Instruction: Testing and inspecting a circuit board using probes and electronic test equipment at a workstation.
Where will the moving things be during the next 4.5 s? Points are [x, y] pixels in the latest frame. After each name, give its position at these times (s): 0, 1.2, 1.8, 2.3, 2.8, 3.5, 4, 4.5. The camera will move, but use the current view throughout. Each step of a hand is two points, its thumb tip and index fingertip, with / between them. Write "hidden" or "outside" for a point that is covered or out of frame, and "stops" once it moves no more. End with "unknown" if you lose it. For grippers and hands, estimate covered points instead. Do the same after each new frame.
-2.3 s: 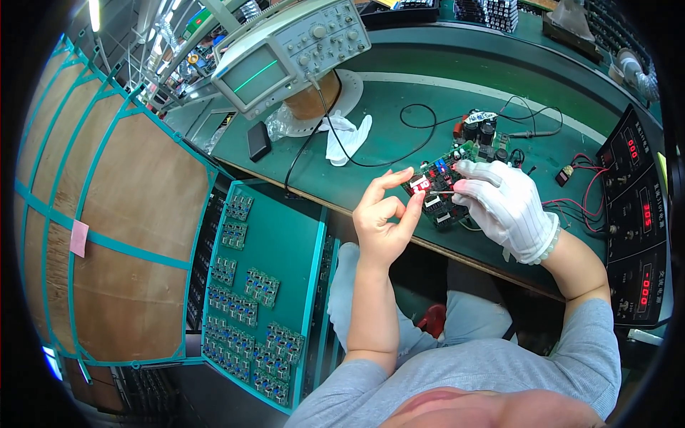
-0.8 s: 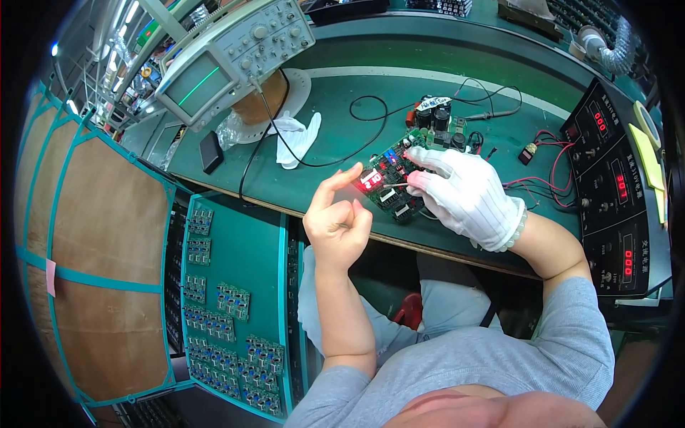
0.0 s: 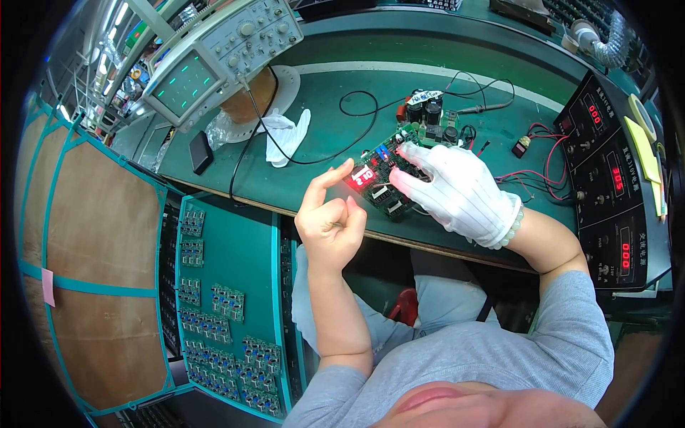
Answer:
green circuit board panel: [386, 175] [386, 171] [388, 169] [387, 170] [392, 175] [388, 211] [381, 214] [387, 225]
thin metal probe tool: [383, 185] [391, 168] [392, 167] hidden hidden hidden [403, 231] [407, 235]
red and black connector lead: hidden hidden hidden hidden hidden [402, 174] [402, 174] [421, 162]
left hand: [352, 207]/[340, 229] [356, 207]/[344, 229] [355, 207]/[343, 229] [357, 207]/[345, 229] [356, 205]/[341, 231] [405, 235]/[362, 161] [387, 237]/[355, 162] [381, 250]/[364, 170]
right hand: [424, 197]/[402, 175] [417, 201]/[405, 182] [418, 200]/[404, 179] [423, 204]/[399, 177] [418, 183]/[414, 170] [402, 229]/[391, 202] [399, 244]/[383, 230] [400, 187]/[388, 171]

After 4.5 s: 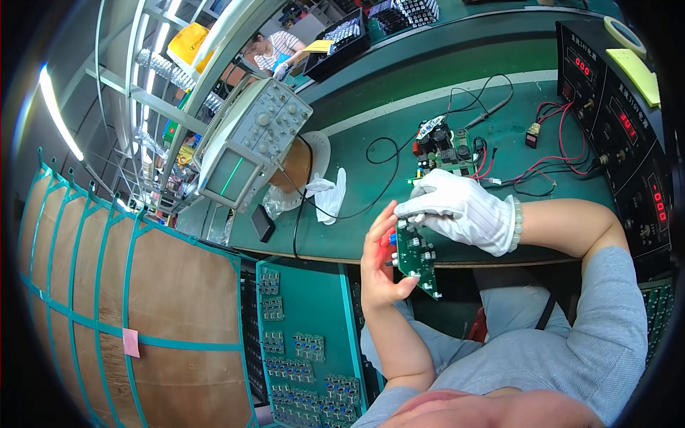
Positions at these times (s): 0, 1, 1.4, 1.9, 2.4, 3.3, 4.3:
green circuit board panel: [415, 255] [403, 248] [406, 244] [368, 245] [363, 243] [379, 215] [376, 230]
thin metal probe tool: [434, 259] [446, 263] [459, 267] [460, 252] [455, 284] stops
red and black connector lead: [418, 198] [424, 214] stops
left hand: [416, 277]/[388, 213] [401, 263]/[372, 208] [405, 262]/[377, 203] [346, 248]/[319, 226] [323, 244]/[322, 236] [398, 209]/[354, 195] [398, 220]/[350, 207]
right hand: [418, 220]/[403, 211] [436, 254]/[415, 236] [441, 250]/[420, 229] [440, 245]/[427, 206] [446, 276]/[437, 270] stops

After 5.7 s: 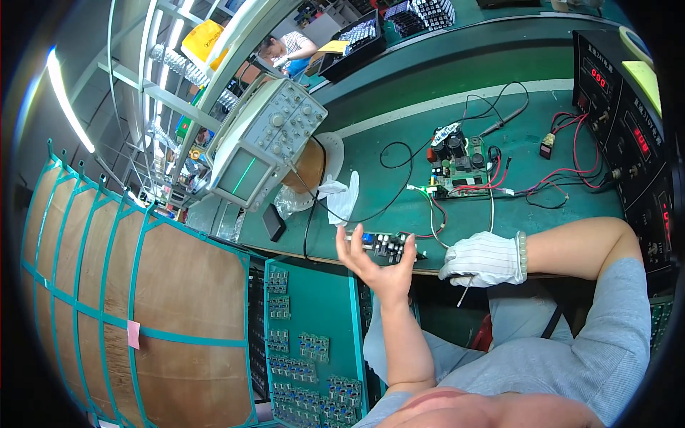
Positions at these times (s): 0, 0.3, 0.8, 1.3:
green circuit board panel: [382, 245] [335, 269] [334, 266] [403, 258]
thin metal probe tool: [464, 291] [465, 291] [471, 282] [482, 227]
left hand: [407, 237]/[355, 226] [320, 276]/[292, 290] [350, 282]/[311, 301] [461, 288]/[383, 316]
right hand: [454, 285]/[443, 278] [454, 285]/[444, 276] [451, 284]/[440, 273] [438, 252]/[431, 262]

